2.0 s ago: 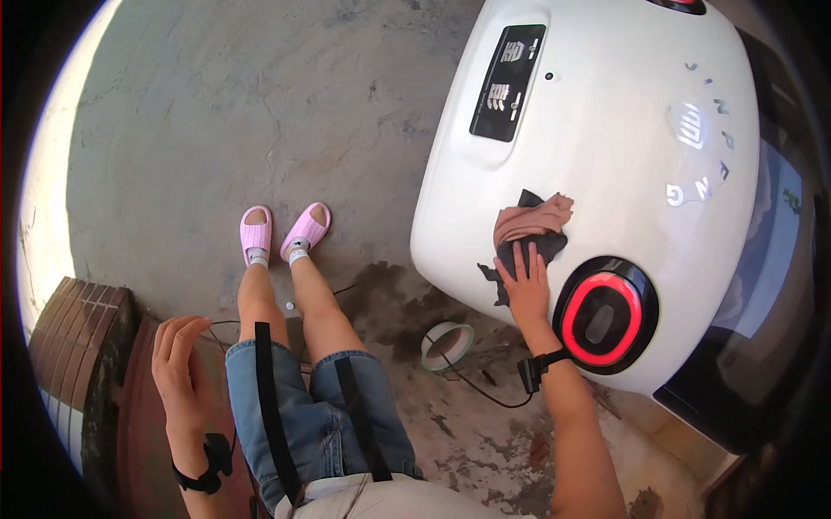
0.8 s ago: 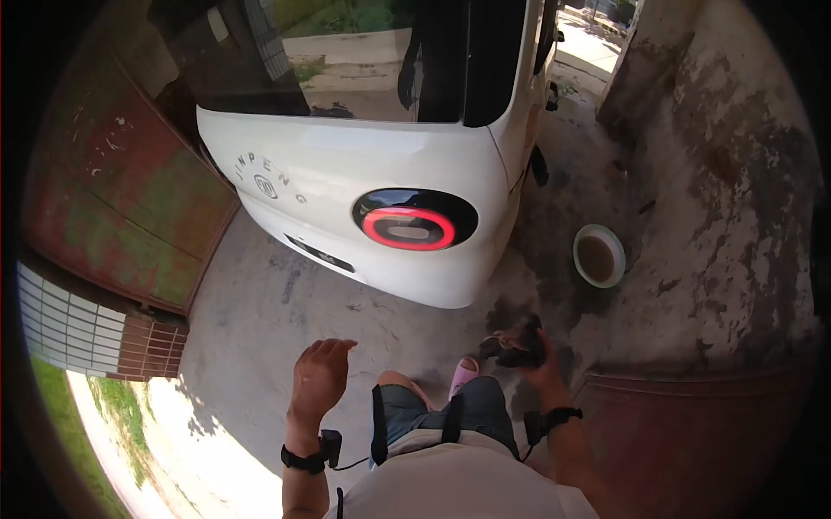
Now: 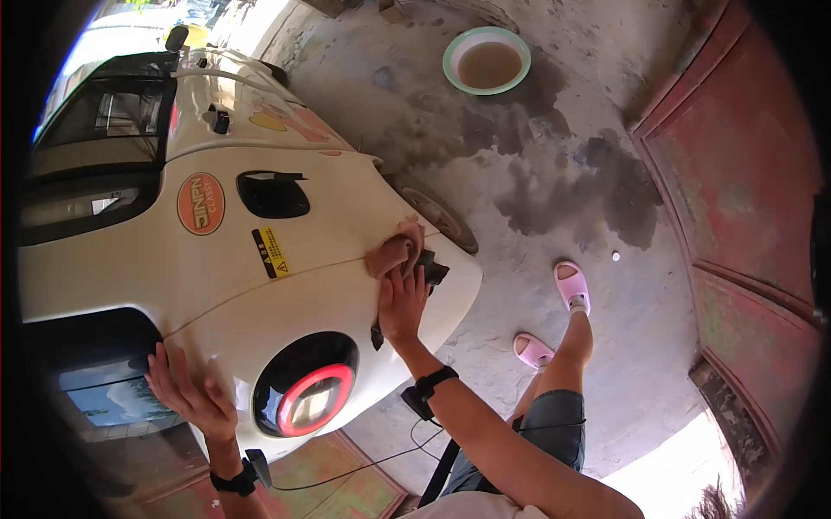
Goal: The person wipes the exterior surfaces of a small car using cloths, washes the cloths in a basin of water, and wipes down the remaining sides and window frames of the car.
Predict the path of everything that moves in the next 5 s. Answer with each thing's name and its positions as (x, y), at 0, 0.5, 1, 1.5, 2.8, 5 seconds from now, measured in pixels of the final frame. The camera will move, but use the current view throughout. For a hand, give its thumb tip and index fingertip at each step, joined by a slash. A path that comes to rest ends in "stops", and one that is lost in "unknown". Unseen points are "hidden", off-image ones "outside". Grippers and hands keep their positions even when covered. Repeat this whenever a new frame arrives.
pinkish-brown cloth: (396, 250) (481, 258) (374, 161) (335, 177) (302, 136) hidden
dark gray cloth: (418, 276) (462, 279) (384, 205) (358, 201) (317, 180) hidden
left hand: (203, 375)/(170, 346) (201, 387)/(165, 353) (210, 386)/(181, 350) (218, 393)/(201, 365) (287, 184)/(274, 162) unknown
right hand: (381, 280)/(392, 255) (457, 256)/(461, 246) (369, 182)/(365, 173) (340, 226)/(333, 204) (302, 172)/(288, 155) unknown

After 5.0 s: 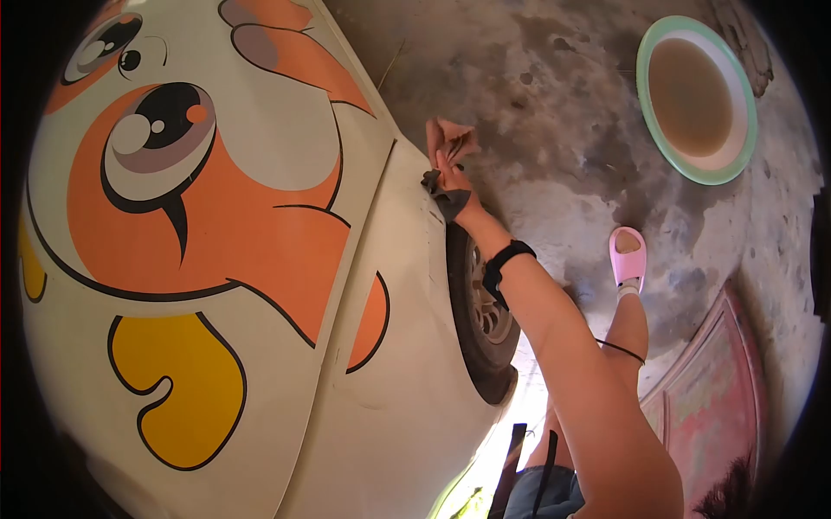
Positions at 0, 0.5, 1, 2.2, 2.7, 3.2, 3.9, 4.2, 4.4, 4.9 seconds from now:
pinkish-brown cloth: hidden hidden (367, 249) (497, 347) (545, 467) (704, 512) hidden hidden (762, 218) (688, 65)
dark gray cloth: hidden hidden (392, 342) (456, 433) (572, 463) hidden hidden hidden (785, 236) (706, 101)

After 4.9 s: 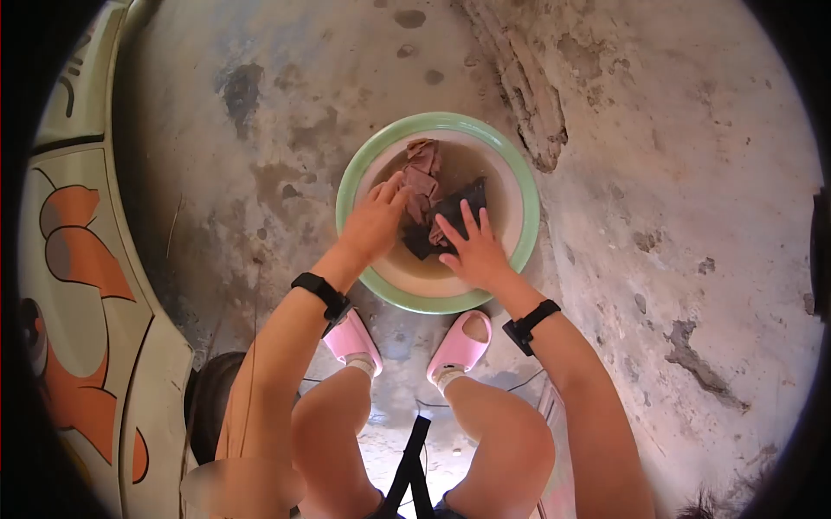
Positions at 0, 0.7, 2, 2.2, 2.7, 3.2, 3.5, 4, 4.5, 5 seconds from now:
pinkish-brown cloth: (418, 182) (463, 210) hidden hidden (446, 189) (446, 193) (445, 198) (443, 206) (459, 202) (456, 210)
dark gray cloth: (451, 217) hidden hidden (471, 200) (461, 205) (476, 205) (486, 204) (457, 187) (463, 188) (467, 187)
left hand: (395, 216)/(408, 190) (468, 216)/(461, 181) (482, 209)/(480, 202) (499, 221)/(494, 216) (427, 188)/(422, 164) (452, 196)/(439, 186) (503, 216)/(487, 206) (424, 192)/(425, 166) (466, 196)/(453, 178) (449, 171)/(439, 167)
right hand: (447, 248)/(445, 211) (481, 193)/(449, 196) (486, 187)/(453, 189) (497, 192)/(469, 188) (453, 218)/(478, 185) (471, 194)/(445, 200) (492, 190)/(458, 185) (448, 229)/(466, 185) (482, 180)/(446, 185) (474, 181)/(463, 182)

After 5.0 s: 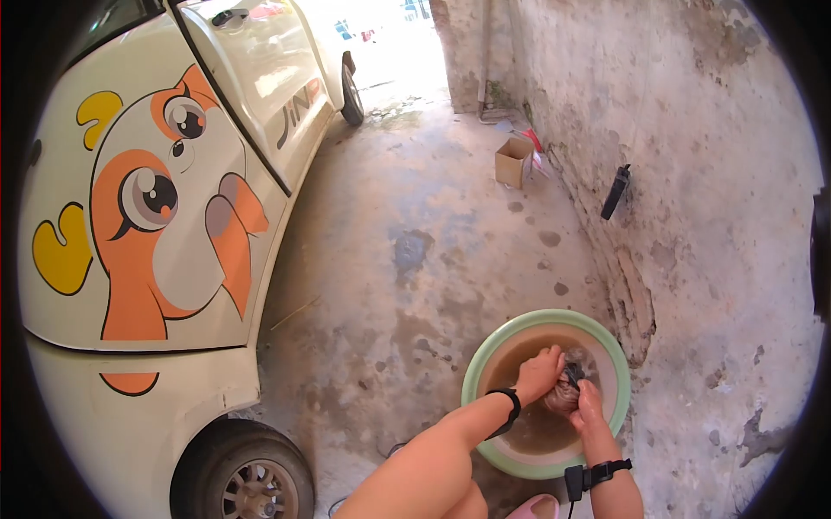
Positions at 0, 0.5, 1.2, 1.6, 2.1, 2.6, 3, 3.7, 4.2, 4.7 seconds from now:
pinkish-brown cloth: (561, 393) (547, 395) (567, 397) (547, 396) (546, 391) (543, 386) (552, 393) (559, 392) (541, 394) (569, 380)
dark gray cloth: (574, 374) (556, 376) (579, 377) (559, 376) (596, 386) (561, 375) (557, 371) (570, 377) (552, 400) (577, 366)
left hand: (565, 356)/(557, 353) (532, 386)/(541, 364) (570, 363)/(562, 358) (522, 388)/(541, 367) (610, 391)/(597, 381) (538, 364)/(534, 352) (546, 381)/(540, 361) (555, 365)/(552, 346) (536, 407)/(556, 381) (564, 367)/(571, 356)
right hand: (581, 370)/(569, 374) (558, 393)/(571, 381) (586, 371)/(571, 370) (546, 418)/(561, 389) (596, 368)/(572, 373) (559, 394)/(574, 377) (566, 379)/(567, 374) (577, 380)/(579, 375) (547, 418)/(564, 392) (558, 399)/(567, 368)

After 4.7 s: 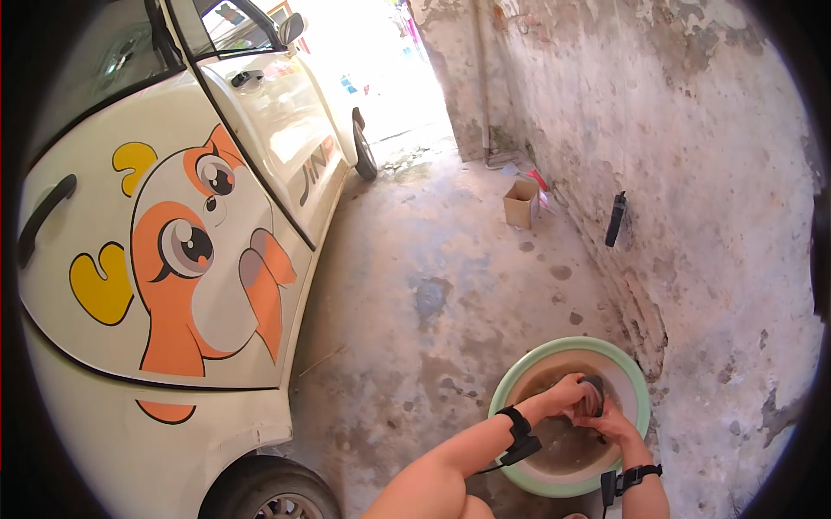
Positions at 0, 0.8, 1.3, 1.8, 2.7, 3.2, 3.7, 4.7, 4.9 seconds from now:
pinkish-brown cloth: (588, 401) (585, 403) (612, 392) hidden hidden hidden hidden hidden hidden
dark gray cloth: (595, 387) (596, 394) (602, 393) (580, 426) (605, 429) (580, 423) (583, 418) hidden hidden
left hand: (582, 389)/(589, 378) (579, 410)/(587, 396) (584, 395)/(600, 367) (577, 416)/(591, 402) (589, 408)/(616, 395) (568, 419)/(570, 414) (566, 430)/(570, 423) unknown
right hand: (579, 419)/(585, 390) (587, 407)/(595, 393) (597, 397)/(597, 388) (568, 441)/(570, 425) (584, 422)/(589, 419) (569, 427)/(575, 418) (579, 426)/(586, 414) unknown

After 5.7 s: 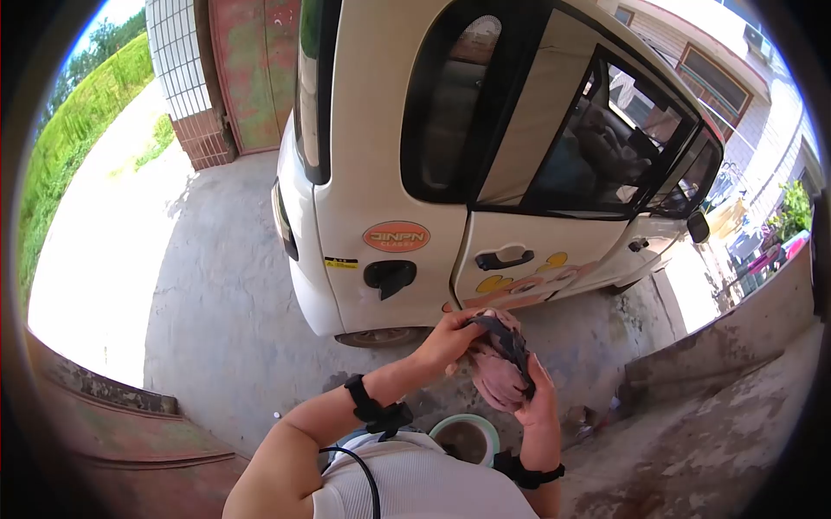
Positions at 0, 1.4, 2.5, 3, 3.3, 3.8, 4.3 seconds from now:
pinkish-brown cloth: (495, 370) (434, 246) (380, 289) (224, 107) (390, 120) (496, 49) (414, 222)
dark gray cloth: (508, 343) (438, 265) (442, 280) (482, 284) (495, 299) (491, 268) (535, 330)
left hand: (484, 324)/(499, 318) (407, 266)/(404, 232) (331, 220)/(347, 221) (213, 146)/(250, 118) (402, 127)/(405, 109) (535, 53)/(541, 26) (419, 249)/(443, 224)
right hand: (523, 358)/(516, 342) (453, 240)/(456, 230) (442, 296)/(433, 274) (489, 269)/(476, 272) (502, 283)/(493, 284) (497, 260)/(489, 264) (539, 317)/(532, 320)

